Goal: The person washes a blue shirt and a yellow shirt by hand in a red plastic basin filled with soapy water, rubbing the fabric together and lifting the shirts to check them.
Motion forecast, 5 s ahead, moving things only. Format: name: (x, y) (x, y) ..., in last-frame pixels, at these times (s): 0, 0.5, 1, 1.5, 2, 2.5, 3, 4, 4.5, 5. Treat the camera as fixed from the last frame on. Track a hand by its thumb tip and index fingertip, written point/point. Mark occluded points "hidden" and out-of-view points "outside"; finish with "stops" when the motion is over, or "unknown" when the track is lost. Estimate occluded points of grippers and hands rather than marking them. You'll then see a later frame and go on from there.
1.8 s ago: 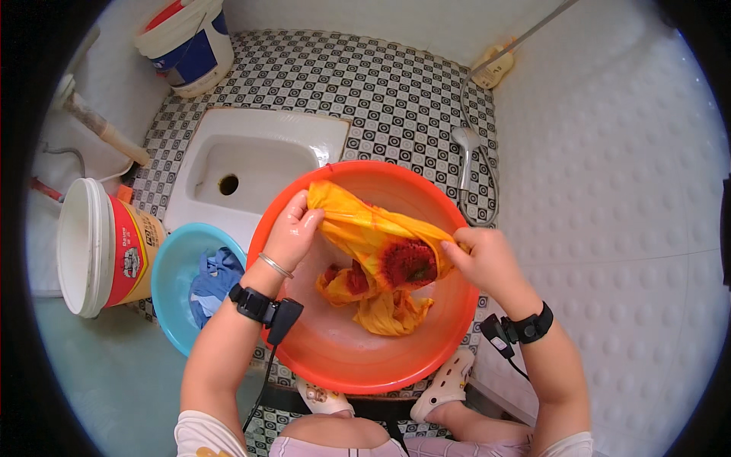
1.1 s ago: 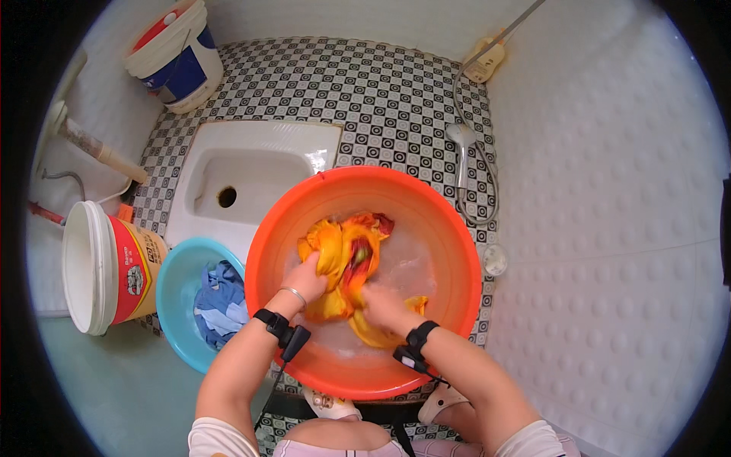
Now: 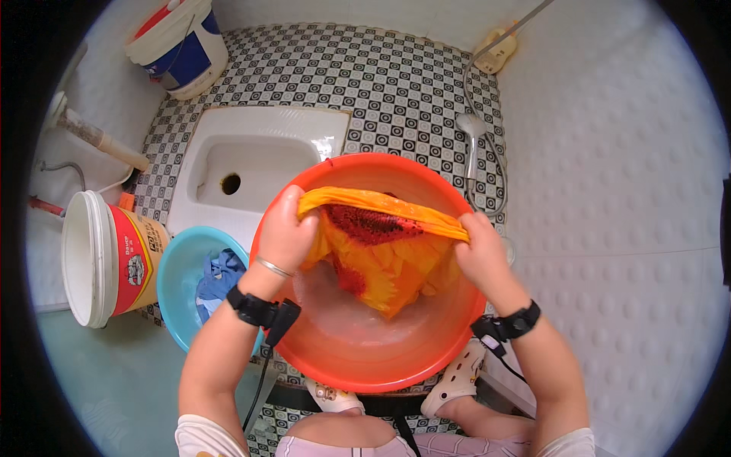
yellow shirt with red floral print: (383, 243) (367, 279) (361, 291) (380, 303) (374, 291) (380, 302) (383, 272) (372, 290) (363, 290) (374, 300)
left hand: (320, 217)/(313, 212) (343, 295)/(354, 280) (341, 263)/(336, 244) (353, 263)/(364, 267) (308, 209)/(317, 213) (308, 203)/(342, 203) (296, 214)/(330, 215) (327, 242)/(345, 239) (343, 281)/(332, 269) (337, 259)/(356, 260)
right hand: (459, 247)/(451, 226) (397, 311)/(394, 285) (373, 276)/(386, 253) (356, 295)/(362, 284) (412, 259)/(415, 240) (357, 292)/(350, 278) (373, 249)/(384, 222) (337, 258)/(343, 254) (371, 274)/(369, 256) (344, 277)/(347, 257)

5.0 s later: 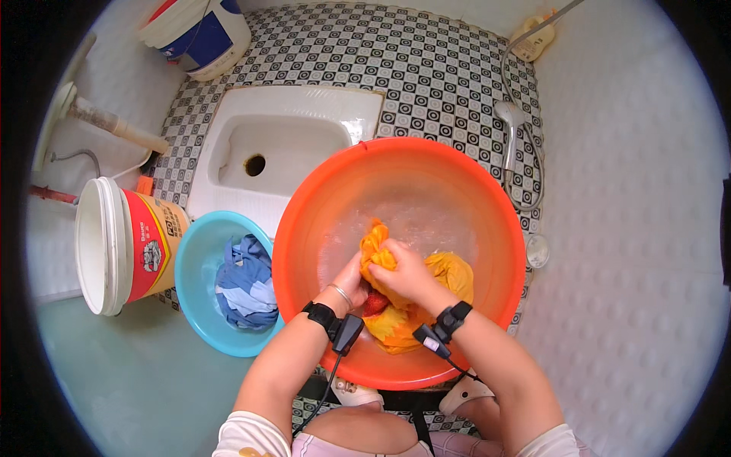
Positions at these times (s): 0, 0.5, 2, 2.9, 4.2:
yellow shirt with red floral print: (405, 291) (415, 260) (399, 282) (394, 284) (389, 302)
left hand: (369, 247)/(388, 248) (383, 235)/(375, 222) (376, 289)/(370, 264) (381, 237)/(378, 229) (365, 234)/(386, 243)
right hand: (376, 267)/(380, 246) (453, 215)/(465, 205) (435, 250)/(451, 231) (417, 226)/(427, 218) (375, 266)/(383, 253)

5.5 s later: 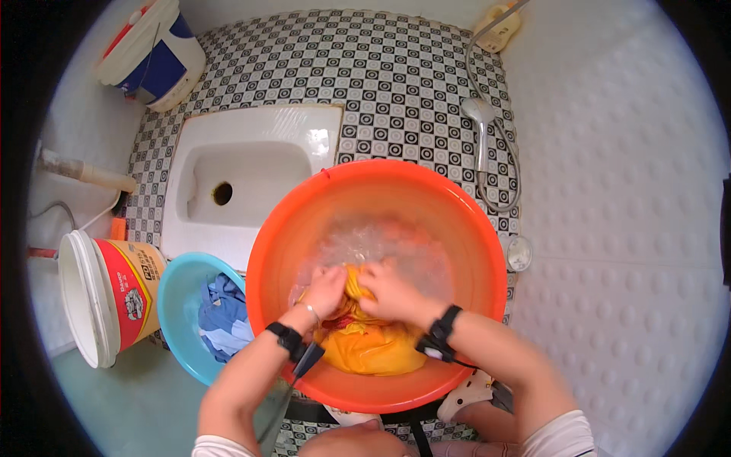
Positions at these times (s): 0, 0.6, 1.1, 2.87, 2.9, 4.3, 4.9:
yellow shirt with red floral print: (363, 326) (378, 326) (374, 283) (366, 260) (369, 261) (359, 272) (367, 305)
left hand: (345, 284)/(344, 273) (375, 346)/(377, 321) (371, 275)/(366, 261) (340, 285)/(351, 257) (338, 288)/(350, 261) (321, 241)/(305, 239) (344, 258)/(361, 262)
right hand: (363, 300)/(363, 288) (393, 353)/(396, 336) (383, 284)/(398, 263) (405, 289)/(416, 269) (405, 293)/(418, 273) (394, 237)/(423, 222) (355, 283)/(358, 267)

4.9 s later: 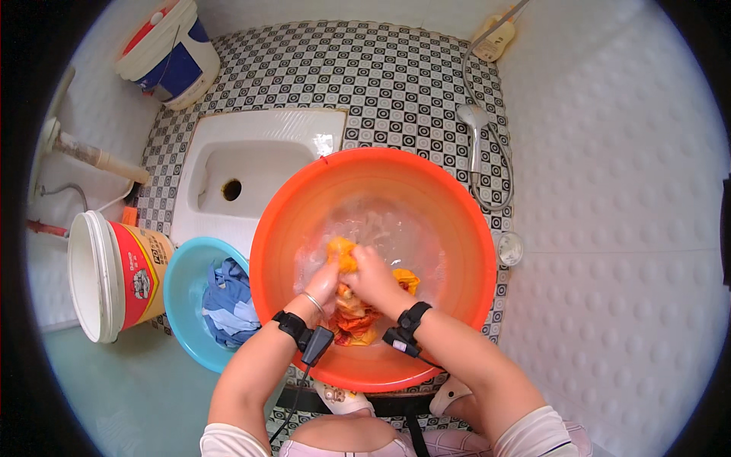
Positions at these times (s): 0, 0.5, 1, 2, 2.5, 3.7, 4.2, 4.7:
yellow shirt with red floral print: (360, 295) (364, 273) (362, 270) (373, 278) (374, 293) (373, 280) (358, 300) (378, 266)
left hand: (339, 250)/(356, 256) (348, 293)/(340, 256) (337, 252)/(321, 237) (338, 268)/(334, 246) (367, 275)/(359, 259) (345, 288)/(344, 258) (323, 239)/(343, 240) (373, 229)/(371, 227)
right hand: (348, 272)/(352, 258) (392, 283)/(394, 256) (387, 245)/(412, 219) (418, 259)/(422, 252) (386, 258)/(390, 253) (401, 276)/(404, 252) (334, 273)/(329, 254) (401, 200)/(408, 177)

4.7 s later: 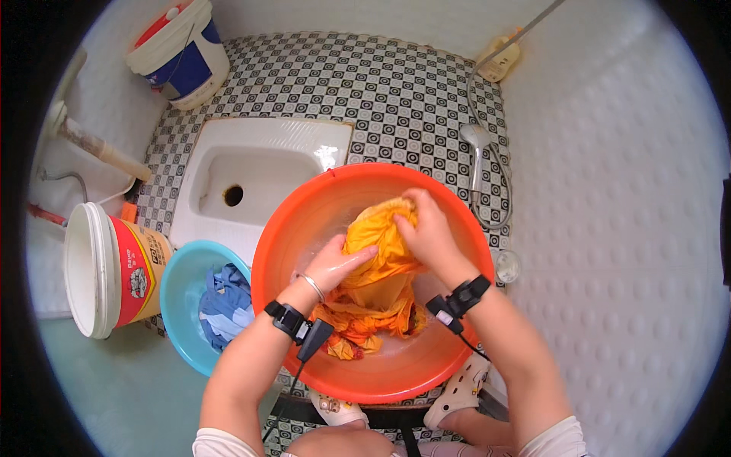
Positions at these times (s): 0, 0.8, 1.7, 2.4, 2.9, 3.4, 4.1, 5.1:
yellow shirt with red floral print: (375, 280) (356, 224) (372, 283) (346, 288) (348, 279) (345, 293) (368, 289) (344, 295)
left hand: (371, 244)/(368, 242) (286, 124)/(305, 112) (353, 324)/(367, 300) (335, 308)/(339, 282) (362, 290)/(370, 262) (311, 309)/(309, 297) (347, 279)/(344, 269) (337, 271)/(332, 256)
right hand: (399, 216)/(407, 195) (391, 251)/(389, 237) (390, 357)/(368, 339) (394, 264)/(401, 256) (389, 288)/(403, 263) (424, 268)/(430, 264) (444, 246)/(450, 240) (384, 286)/(398, 259)

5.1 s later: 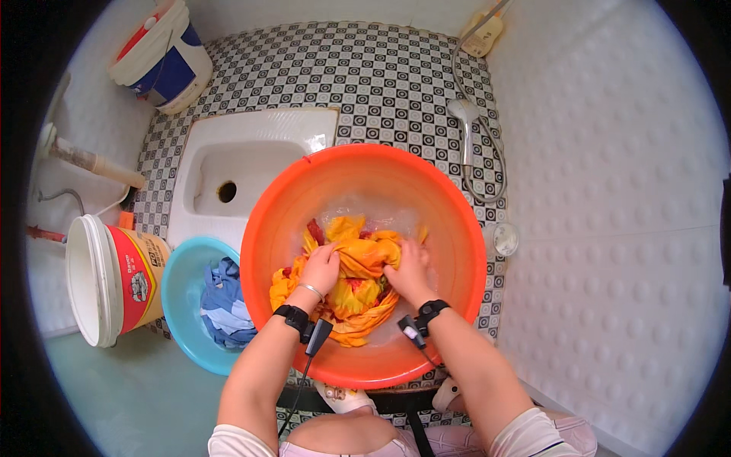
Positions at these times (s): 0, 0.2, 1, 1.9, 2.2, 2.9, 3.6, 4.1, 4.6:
yellow shirt with red floral print: (348, 278) (334, 285) (359, 275) (340, 296) (351, 290) (352, 271) (357, 291) (365, 285) (350, 290)
left hand: (339, 254)/(334, 240) (319, 231)/(326, 226) (353, 252)/(353, 234) (334, 243)/(351, 242) (342, 246)/(346, 252) (343, 267)/(324, 236) (363, 262)/(356, 254) (369, 293)/(356, 279) (338, 226)/(360, 235)
right hand: (387, 267)/(400, 238) (344, 272)/(340, 244) (411, 238)/(423, 217) (340, 269)/(342, 256) (377, 248)/(383, 241) (405, 264)/(420, 237) (383, 264)/(380, 250) (406, 279)/(403, 256) (341, 263)/(347, 245)

